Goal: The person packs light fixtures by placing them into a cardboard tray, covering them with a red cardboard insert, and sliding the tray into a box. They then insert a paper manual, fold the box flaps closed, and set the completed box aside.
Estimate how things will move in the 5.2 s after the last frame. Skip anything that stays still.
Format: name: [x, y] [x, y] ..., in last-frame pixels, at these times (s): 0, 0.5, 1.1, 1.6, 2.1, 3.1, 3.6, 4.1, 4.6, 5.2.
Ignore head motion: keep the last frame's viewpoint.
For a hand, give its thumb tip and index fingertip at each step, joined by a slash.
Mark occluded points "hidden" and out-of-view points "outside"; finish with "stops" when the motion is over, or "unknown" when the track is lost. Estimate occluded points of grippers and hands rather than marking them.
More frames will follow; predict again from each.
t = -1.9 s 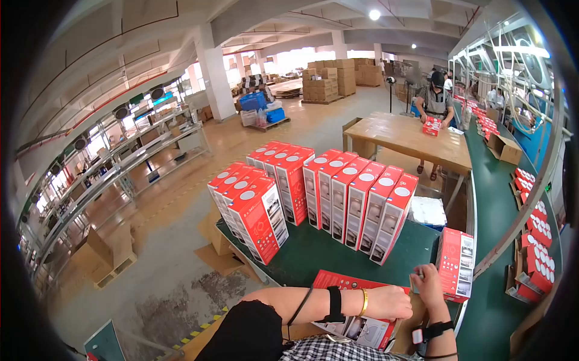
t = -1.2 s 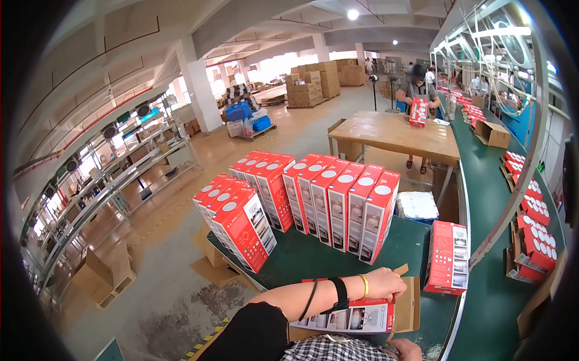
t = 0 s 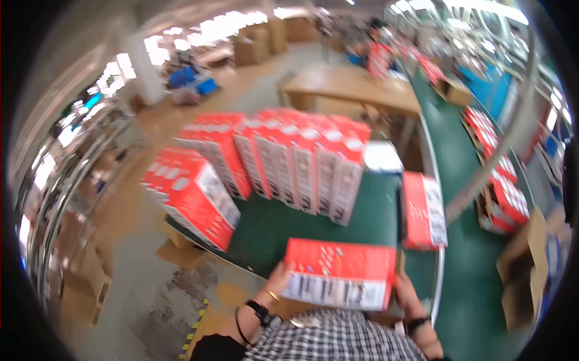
red Xanlite product box: [340, 273] [317, 268] [277, 240] [309, 248] stops
cardboard tray of eight light fixtures: hidden [390, 285] [396, 295] [399, 297] [402, 295] [398, 296] [398, 300] [397, 302] [412, 296] [305, 250]
white paper manual: hidden hidden [384, 290] [387, 292] [395, 291] [255, 210] [256, 195] [260, 209] stops
left hand: [291, 262]/[293, 260] [277, 245]/[282, 250] [230, 221]/[231, 216] [295, 260]/[299, 253] [361, 304]/[381, 285] [229, 207]/[230, 196] [267, 226]/[265, 213] [340, 271]/[336, 268] [375, 281]/[367, 281] [252, 232]/[247, 236]
right hand: [392, 275]/[388, 270] [402, 285]/[400, 281] [432, 305]/[432, 302] [434, 309]/[433, 306] [433, 305]/[432, 306] [413, 263]/[414, 254] [439, 310]/[440, 309] [437, 315]/[438, 309] [452, 311]/[453, 304] [358, 263]/[360, 253]

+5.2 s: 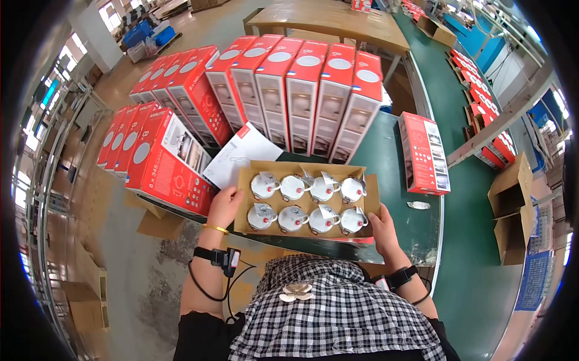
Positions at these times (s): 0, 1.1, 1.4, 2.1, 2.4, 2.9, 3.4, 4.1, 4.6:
cardboard tray of eight light fixtures: [307, 201] [320, 211] [321, 212] [322, 214] [324, 214] [324, 214] [323, 215] [325, 214] [329, 211]
left hand: [241, 191]/[235, 196] [270, 188]/[273, 182] [274, 190]/[277, 186] [276, 188]/[278, 184] [276, 188]/[278, 185] [275, 191]/[277, 188] [271, 222]/[273, 217] [272, 222]/[274, 219] [313, 189]/[314, 187]
right hand: [369, 214]/[370, 201] [291, 210]/[290, 189] [291, 207]/[291, 191] [292, 207]/[291, 189] [293, 207]/[290, 189] [293, 206]/[292, 190] [292, 231]/[296, 217] [290, 238]/[291, 215] [321, 210]/[320, 199]

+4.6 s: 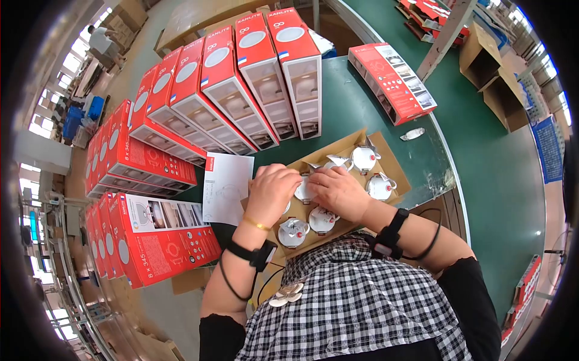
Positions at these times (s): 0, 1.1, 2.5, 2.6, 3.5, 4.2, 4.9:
cardboard tray of eight light fixtures: [327, 192] [330, 193] [337, 188] [337, 188] [349, 185] [352, 180] [354, 179]
left hand: [298, 184]/[297, 181] [310, 216]/[309, 214] [344, 206]/[342, 201] [344, 207]/[343, 202] [354, 168]/[352, 163] [376, 190]/[376, 186] [376, 189]/[376, 185]
right hand: [318, 199]/[311, 188] [335, 215]/[329, 206] [364, 207]/[362, 189] [365, 208]/[362, 189] [381, 177]/[378, 167] [392, 187]/[392, 175] [390, 181]/[389, 176]

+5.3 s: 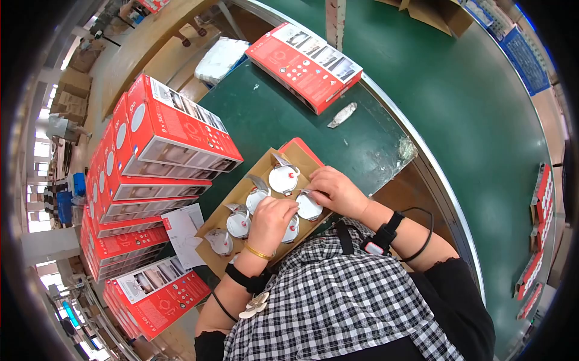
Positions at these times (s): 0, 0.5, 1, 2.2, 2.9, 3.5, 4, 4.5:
red Xanlite product box: [297, 147] [297, 147] [297, 147] [297, 147] [297, 147] [265, 214] [264, 204] [263, 205]
cardboard tray of eight light fixtures: [267, 210] [261, 212] [265, 218] [245, 218] [244, 223] [334, 124] [395, 110] [393, 132]
left hand: [297, 211]/[295, 207] [265, 189]/[264, 184] [197, 258]/[193, 250] [230, 284]/[208, 262] [182, 236]/[184, 247] [262, 231]/[257, 219] [337, 232]/[337, 228] [329, 235]/[324, 217]
right hand: [310, 196]/[309, 189] [310, 198]/[307, 191] [327, 166]/[314, 155] [296, 182]/[274, 156] [303, 189]/[301, 193] [420, 136]/[405, 136] [462, 126]/[447, 124] [455, 134]/[439, 130]

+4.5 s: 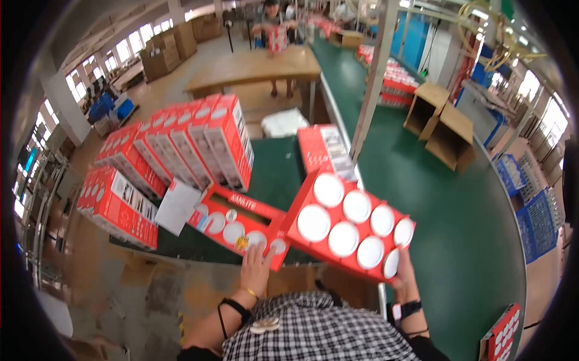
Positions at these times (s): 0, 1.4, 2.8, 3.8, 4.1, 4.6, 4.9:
red Xanlite product box: [240, 226] [235, 221] [225, 226] [228, 232] [229, 234] [235, 232] [236, 234]
cardboard tray of eight light fixtures: [351, 224] [325, 259] [315, 245] [322, 248] [322, 251] [329, 259] [328, 258]
left hand: [265, 264]/[271, 248] [254, 259]/[253, 242] [253, 253]/[248, 245] [266, 257]/[262, 246] [267, 260]/[268, 253] [269, 261]/[270, 254] [276, 267]/[275, 258]
right hand: [400, 244]/[389, 238] [371, 254]/[362, 257] [363, 244]/[354, 249] [365, 247]/[358, 253] [362, 253]/[356, 257] [369, 262]/[362, 266] [370, 262]/[363, 264]

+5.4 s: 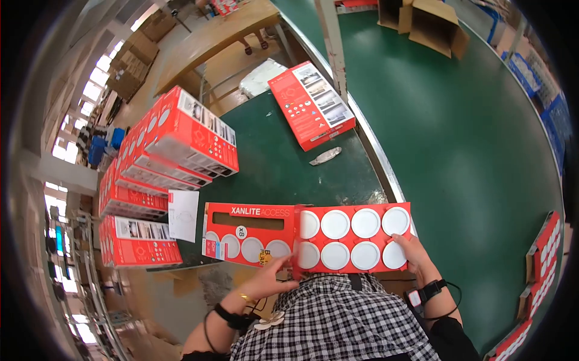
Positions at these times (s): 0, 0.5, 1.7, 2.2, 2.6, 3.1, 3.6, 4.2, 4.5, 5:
red Xanlite product box: [250, 235] [254, 232] [260, 232] [263, 222] [270, 225] [269, 224] [272, 216] [261, 215] [259, 220] [257, 222]
left hand: [292, 277]/[288, 255] [305, 218]/[308, 199] [300, 198]/[298, 196] [302, 201]/[299, 194] [309, 194]/[309, 200] [312, 199]/[307, 203] [288, 183]/[288, 174] [301, 264]/[295, 267] [297, 272]/[290, 274] [299, 273]/[293, 273]
right hand: [393, 236]/[390, 233] [391, 243]/[389, 238] [390, 255]/[388, 243] [388, 277]/[388, 259] [390, 256]/[387, 247] [392, 248]/[388, 245] [392, 251]/[387, 248] [392, 246]/[384, 250] [398, 240]/[390, 244] [395, 242]/[387, 241]

